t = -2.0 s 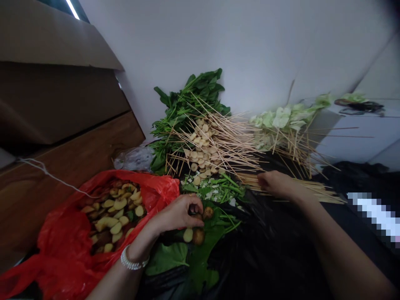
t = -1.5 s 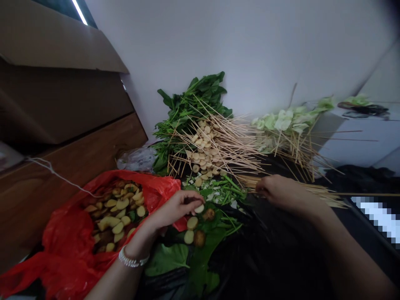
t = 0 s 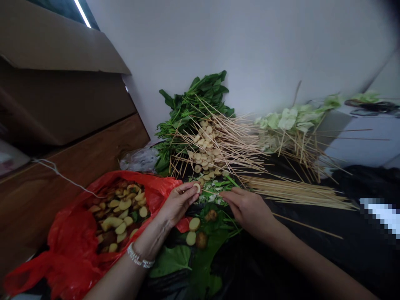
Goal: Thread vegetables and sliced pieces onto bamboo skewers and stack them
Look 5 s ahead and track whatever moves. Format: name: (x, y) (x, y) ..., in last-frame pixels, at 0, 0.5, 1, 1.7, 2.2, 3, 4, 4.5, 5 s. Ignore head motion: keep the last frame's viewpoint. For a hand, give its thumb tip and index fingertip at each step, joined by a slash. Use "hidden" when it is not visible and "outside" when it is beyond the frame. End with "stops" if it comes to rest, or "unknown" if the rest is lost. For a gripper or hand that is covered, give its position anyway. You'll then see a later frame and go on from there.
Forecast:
bamboo skewer: (272, 213) (264, 216) (259, 218) (255, 223) (252, 225) (248, 219) (260, 205) (255, 213) (253, 213)
small potato slice: (197, 188) (197, 187) (195, 187) (195, 191) (197, 193) (206, 198) (220, 183) (215, 192) (214, 195)
left hand: (199, 189)/(198, 184) (201, 186)/(204, 186) (196, 185)/(200, 194) (199, 190)/(200, 207) (200, 191)/(202, 207) (209, 197)/(209, 210) (209, 197)/(211, 198) (194, 182)/(194, 179) (193, 182)/(193, 178)
right hand: (227, 199)/(218, 199) (223, 199)/(215, 199) (224, 202)/(214, 199) (223, 207)/(212, 205) (218, 206)/(215, 214) (214, 205)/(214, 216) (228, 190)/(222, 194) (224, 197)/(219, 203) (223, 199)/(218, 204)

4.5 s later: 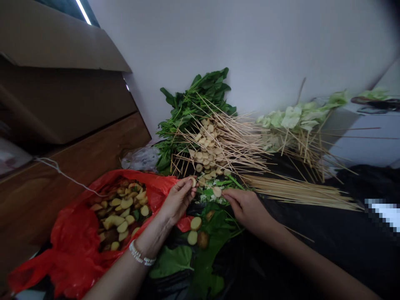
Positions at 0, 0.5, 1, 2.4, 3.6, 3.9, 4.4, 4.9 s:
bamboo skewer: (258, 213) (256, 213) (254, 214) (253, 222) (254, 209) (255, 207) (252, 210) (251, 212)
small potato slice: (217, 192) (216, 194) (215, 195) (213, 199) (218, 187) (220, 185) (216, 189) (214, 194)
round potato slice: (193, 182) (192, 181) (193, 183) (194, 187) (209, 181) (211, 178) (206, 184) (204, 188)
large potato slice: (196, 223) (196, 223) (196, 223) (196, 223) (196, 222) (201, 201) (189, 183) (190, 180)
left hand: (195, 181)/(195, 178) (194, 181)/(194, 177) (196, 183)/(196, 179) (200, 186)/(198, 198) (197, 237)/(203, 221) (203, 203)/(207, 198) (193, 183)/(192, 175) (192, 182)/(189, 176)
right hand: (226, 196)/(221, 202) (225, 199)/(219, 204) (223, 200)/(218, 207) (221, 204)/(217, 212) (228, 192)/(222, 194) (229, 191)/(223, 192) (226, 196)/(219, 197) (224, 199)/(217, 200)

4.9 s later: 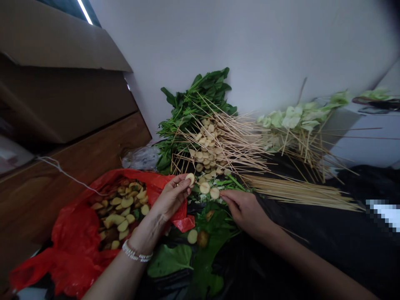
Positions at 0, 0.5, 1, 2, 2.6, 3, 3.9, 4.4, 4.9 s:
bamboo skewer: (251, 212) (251, 213) (249, 215) (240, 218) (234, 218) (234, 217) (237, 211) (231, 211) (231, 210)
small potato slice: (214, 193) (214, 194) (213, 197) (208, 196) (202, 194) (199, 192) (201, 187) (198, 191) (198, 192)
round potato slice: (204, 187) (204, 189) (203, 192) (199, 190) (193, 187) (190, 185) (192, 182) (189, 185) (189, 186)
large potato slice: (190, 179) (191, 181) (192, 185) (189, 183) (183, 181) (180, 179) (181, 176) (179, 180) (179, 181)
left hand: (192, 181)/(190, 176) (193, 183)/(191, 179) (195, 181)/(199, 185) (202, 185)/(208, 184) (207, 190)/(212, 194) (205, 188)/(209, 193) (199, 184)/(207, 184) (194, 181)/(197, 185) (195, 183)/(199, 186)
right hand: (225, 198)/(217, 199) (224, 200)/(216, 201) (222, 201)/(215, 203) (218, 203)/(212, 208) (217, 205)/(207, 207) (214, 203)/(204, 203) (217, 200)/(206, 197) (214, 202)/(206, 204) (215, 204)/(205, 199)

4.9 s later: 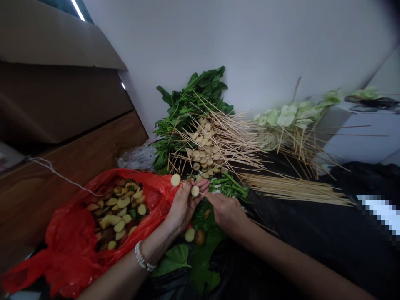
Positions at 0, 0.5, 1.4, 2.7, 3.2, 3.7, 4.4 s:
bamboo skewer: (227, 208) (236, 205) (241, 216) (251, 175) (232, 147) hidden hidden
small potato slice: (195, 191) (202, 188) (207, 199) (212, 174) (208, 135) hidden hidden
round potato slice: (186, 185) (193, 183) (198, 194) (202, 174) (201, 132) hidden hidden
large potato slice: (176, 180) (181, 178) (186, 188) (192, 174) (195, 127) hidden hidden
left hand: (191, 181)/(195, 184) (168, 173)/(182, 175) (187, 180)/(186, 196) unknown
right hand: (212, 202)/(202, 197) (218, 197)/(212, 202) (212, 202)/(209, 211) (246, 177)/(242, 179) (231, 151)/(225, 151) (252, 156)/(246, 156) (269, 182)/(270, 187)

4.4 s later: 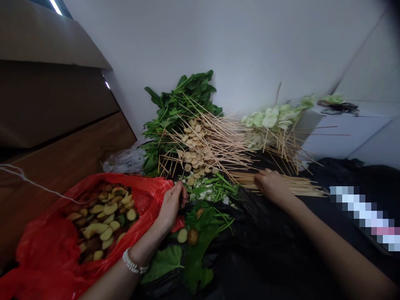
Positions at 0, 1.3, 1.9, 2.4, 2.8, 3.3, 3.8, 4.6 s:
brown potato end piece: (193, 238) (194, 236) (187, 198) (173, 197) hidden hidden hidden hidden
bamboo skewer: hidden (253, 190) (244, 205) (237, 211) stops
left hand: (182, 181)/(185, 198) (198, 245)/(202, 234) (187, 190)/(194, 191) (174, 191)/(182, 187) (124, 200)/(125, 195) (114, 236)/(111, 219) (106, 211)/(107, 216) (111, 198)/(115, 195)
right hand: (257, 180)/(258, 184) (221, 189)/(214, 193) (213, 194)/(207, 193) (202, 214)/(203, 205) stops

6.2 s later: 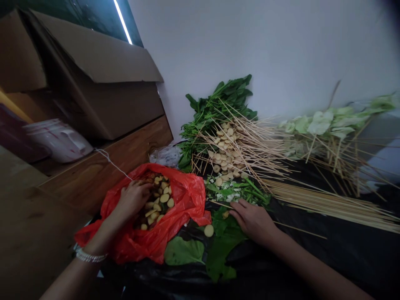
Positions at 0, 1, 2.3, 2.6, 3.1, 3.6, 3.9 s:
left hand: (155, 191)/(156, 190) (148, 193)/(150, 193) (163, 189)/(164, 187) (159, 182)/(158, 181) (162, 186)/(166, 186) (166, 199)/(169, 199) (168, 205)/(171, 198)

